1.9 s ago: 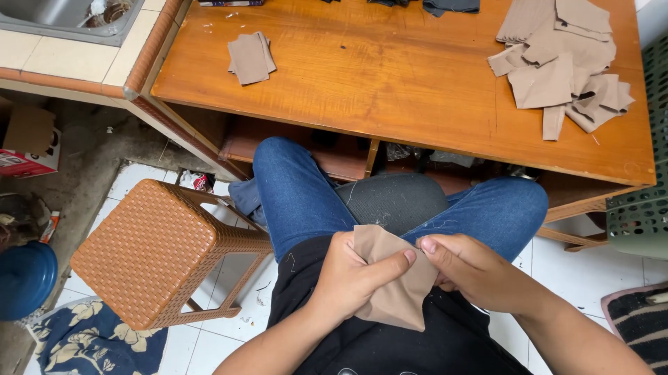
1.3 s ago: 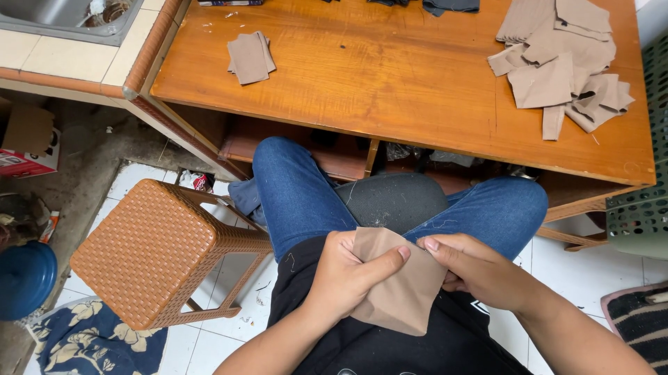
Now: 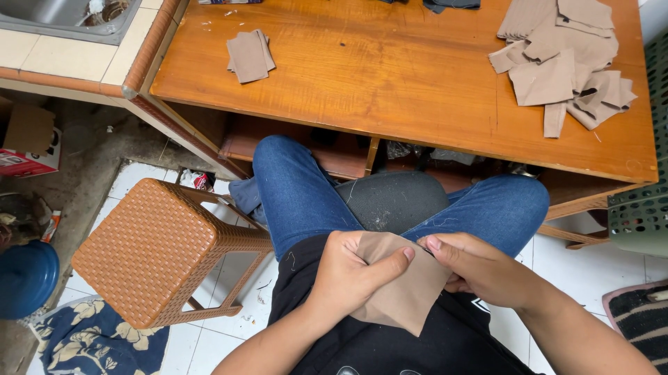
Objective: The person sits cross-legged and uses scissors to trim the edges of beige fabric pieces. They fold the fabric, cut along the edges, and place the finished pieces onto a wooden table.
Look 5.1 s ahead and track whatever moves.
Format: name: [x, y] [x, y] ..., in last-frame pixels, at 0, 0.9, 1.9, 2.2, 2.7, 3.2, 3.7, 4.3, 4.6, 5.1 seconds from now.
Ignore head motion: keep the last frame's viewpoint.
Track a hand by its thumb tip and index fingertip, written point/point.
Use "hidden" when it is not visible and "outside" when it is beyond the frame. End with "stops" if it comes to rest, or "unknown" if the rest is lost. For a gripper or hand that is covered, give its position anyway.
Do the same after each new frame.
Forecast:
left hand: [411, 251]/[387, 279] [408, 252]/[373, 279] [411, 253]/[375, 281] [411, 251]/[383, 276] [411, 250]/[378, 276] [402, 241]/[399, 259] [406, 246]/[371, 273] [405, 245]/[393, 268] [405, 246]/[396, 268] [405, 246]/[404, 259]
right hand: [426, 239]/[416, 277] [424, 238]/[436, 276] [423, 238]/[425, 277] [424, 238]/[424, 275] [423, 237]/[427, 275] [424, 235]/[426, 270] [419, 236]/[422, 271] [419, 237]/[425, 272] [419, 237]/[427, 274] [421, 235]/[434, 272]

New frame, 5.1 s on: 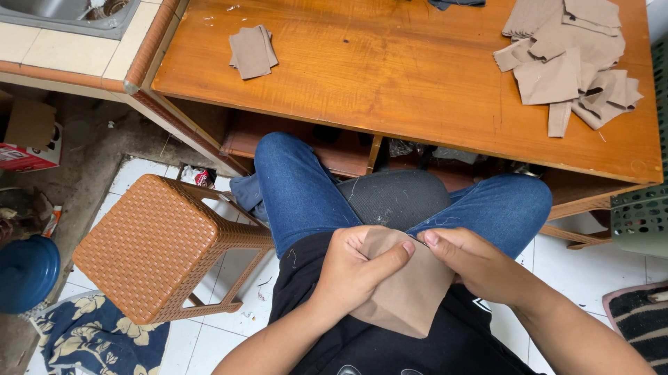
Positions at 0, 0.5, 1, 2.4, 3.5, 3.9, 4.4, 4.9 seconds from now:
left hand: [410, 244]/[409, 257] [416, 248]/[381, 273] [417, 249]/[376, 273] [409, 243]/[411, 258] [395, 232]/[402, 261] [401, 238]/[408, 254] [402, 238]/[400, 262] [412, 243]/[408, 267]

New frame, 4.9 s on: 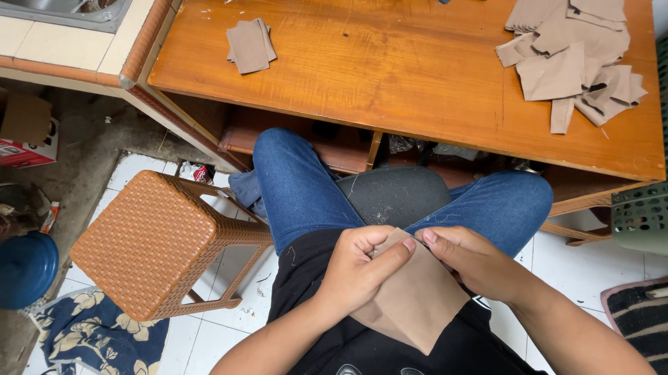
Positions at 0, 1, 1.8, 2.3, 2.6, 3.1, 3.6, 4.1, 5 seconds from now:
black thread snips: [431, 249] [429, 248] [430, 249] [429, 248] [429, 249] [436, 238] [453, 236] [459, 225] [432, 246]
left hand: [413, 241]/[410, 265] [413, 242]/[400, 271] [413, 243]/[413, 266] [414, 242]/[415, 266] [415, 242]/[412, 270] [414, 241]/[426, 250] [419, 253]/[429, 258] [432, 264]/[409, 277] [419, 247]/[378, 277]
right hand: [423, 232]/[434, 268] [424, 233]/[443, 267] [421, 230]/[430, 266] [423, 228]/[428, 266] [422, 229]/[430, 267] [431, 213]/[441, 253] [413, 257]/[425, 248] [422, 248]/[420, 226] [426, 227]/[430, 268]

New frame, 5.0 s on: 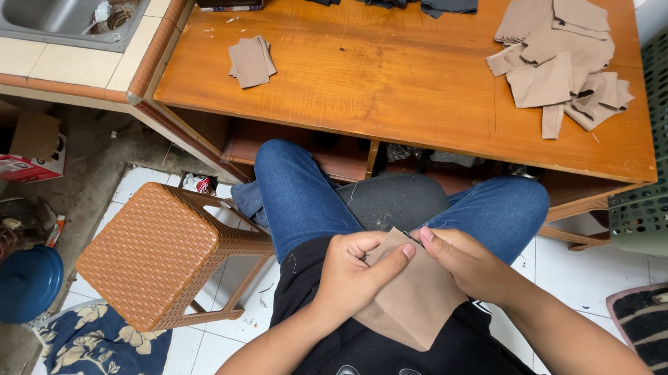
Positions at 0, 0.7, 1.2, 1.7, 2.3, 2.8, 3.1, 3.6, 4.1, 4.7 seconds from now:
left hand: [411, 247]/[373, 276] [407, 246]/[383, 276] [408, 246]/[384, 276] [407, 245]/[392, 273] [410, 245]/[372, 274] [411, 250]/[387, 275] [409, 248]/[391, 268] stops
right hand: [419, 228]/[424, 268] [417, 230]/[418, 268] [416, 230]/[410, 269] [416, 231]/[416, 270] [418, 230]/[412, 270] [419, 229]/[434, 265] [416, 230]/[428, 267] [413, 232]/[400, 274] [414, 232]/[419, 273] [413, 234]/[418, 273]

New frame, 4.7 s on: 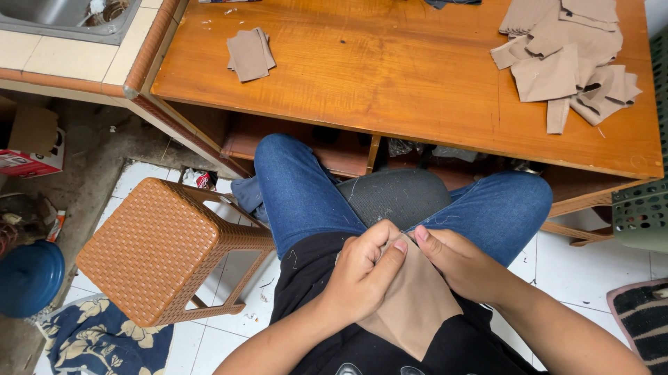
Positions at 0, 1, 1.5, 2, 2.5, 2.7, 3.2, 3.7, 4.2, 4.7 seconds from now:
beige fabric piece: [409, 298] [409, 298] [409, 298] [395, 270] [373, 213] [398, 213] [417, 205] [363, 188] [351, 202] [351, 209]
black thread snips: [421, 246] [421, 246] [420, 245] [467, 208] [471, 220] [470, 218] [479, 213] [459, 196] [426, 250] [427, 254]
left hand: [403, 241]/[395, 261] [402, 242]/[395, 262] [402, 242]/[397, 261] [379, 220]/[383, 228] [421, 238]/[422, 240] [432, 271]/[427, 244] [437, 296]/[447, 194] [379, 206]/[369, 165] [391, 214]/[355, 150] [397, 221]/[328, 156]
right hand: [415, 228]/[420, 268] [416, 226]/[418, 266] [414, 228]/[410, 272] [441, 205]/[445, 220] [438, 224]/[448, 232] [424, 229]/[461, 231] [432, 213]/[469, 222] [430, 189]/[444, 201] [432, 222]/[412, 255] [426, 222]/[414, 259]

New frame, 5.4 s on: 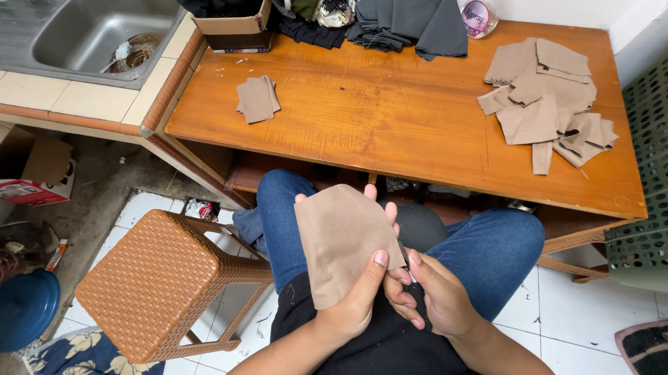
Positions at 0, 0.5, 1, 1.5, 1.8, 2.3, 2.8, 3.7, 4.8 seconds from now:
left hand: [383, 251]/[298, 201] [384, 253]/[299, 201] [383, 252]/[300, 200] [386, 251]/[303, 197] [385, 253]/[300, 201] [384, 256]/[300, 203] [384, 255]/[302, 203] [376, 248]/[334, 195] [380, 250]/[398, 244]
right hand: [410, 250]/[407, 287] [406, 249]/[407, 293] [407, 247]/[408, 291] [410, 248]/[410, 300] [410, 250]/[407, 296] [407, 251]/[407, 302] [406, 252]/[404, 303] [408, 250]/[403, 285] [409, 251]/[407, 287]

